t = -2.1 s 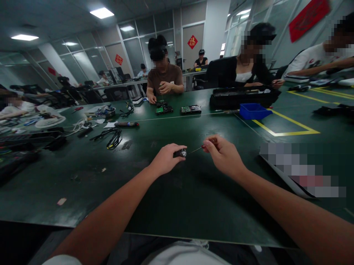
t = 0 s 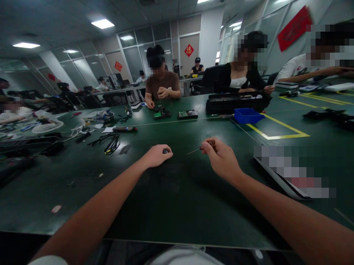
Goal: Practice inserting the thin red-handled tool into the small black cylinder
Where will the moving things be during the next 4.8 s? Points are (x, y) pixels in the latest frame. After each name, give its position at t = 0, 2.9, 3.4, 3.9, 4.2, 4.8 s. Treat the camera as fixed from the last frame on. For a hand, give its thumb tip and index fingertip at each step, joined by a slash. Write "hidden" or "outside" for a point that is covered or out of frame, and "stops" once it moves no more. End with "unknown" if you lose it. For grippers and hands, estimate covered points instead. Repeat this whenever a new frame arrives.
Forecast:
thin red-handled screwdriver: (202, 148) (199, 150) (199, 150) (198, 150) (197, 151) (199, 155)
small black cylinder: (166, 152) hidden hidden (32, 163) (111, 141) (178, 151)
right hand: (203, 143)/(201, 146) (199, 145)/(198, 149) (200, 145)/(198, 148) (199, 145)/(197, 149) (197, 148)/(195, 149) (196, 149)/(197, 154)

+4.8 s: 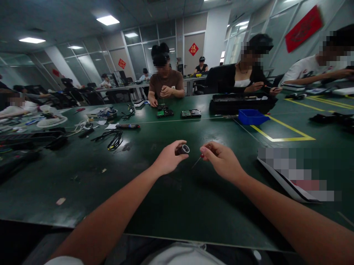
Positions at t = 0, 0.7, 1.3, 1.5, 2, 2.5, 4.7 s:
thin red-handled screwdriver: (203, 155) (204, 148) (203, 151) (202, 151) (202, 151) (204, 147) (237, 151)
small black cylinder: (181, 149) (182, 154) (181, 155) (180, 155) (180, 154) (180, 154) (182, 162)
small round silver cap: (186, 149) (186, 153) (185, 155) (184, 154) (184, 154) (184, 153) (194, 173)
left hand: (187, 156)/(188, 144) (186, 160)/(189, 149) (186, 161)/(189, 150) (186, 160)/(188, 150) (185, 160)/(188, 150) (185, 159)/(189, 148) (189, 167)/(190, 156)
right hand: (201, 148)/(201, 154) (205, 144)/(203, 146) (200, 149)/(201, 150) (202, 150)/(200, 150) (204, 147)/(200, 148) (208, 140)/(205, 143) (227, 137)/(236, 146)

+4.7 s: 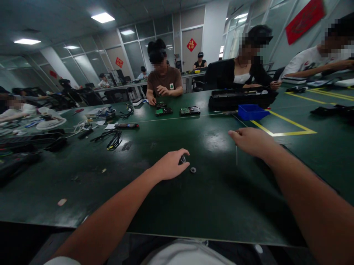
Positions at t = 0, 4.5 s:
thin red-handled screwdriver: (237, 147) (213, 158)
small black cylinder: (181, 160) (54, 154)
left hand: (188, 164)/(189, 154) (61, 152)/(59, 146)
right hand: (226, 133)/(235, 142) (204, 144)/(211, 153)

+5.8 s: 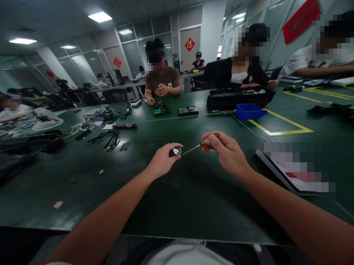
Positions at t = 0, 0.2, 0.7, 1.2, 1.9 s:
right hand: (208, 136)/(202, 140) (204, 139)/(199, 142) stops

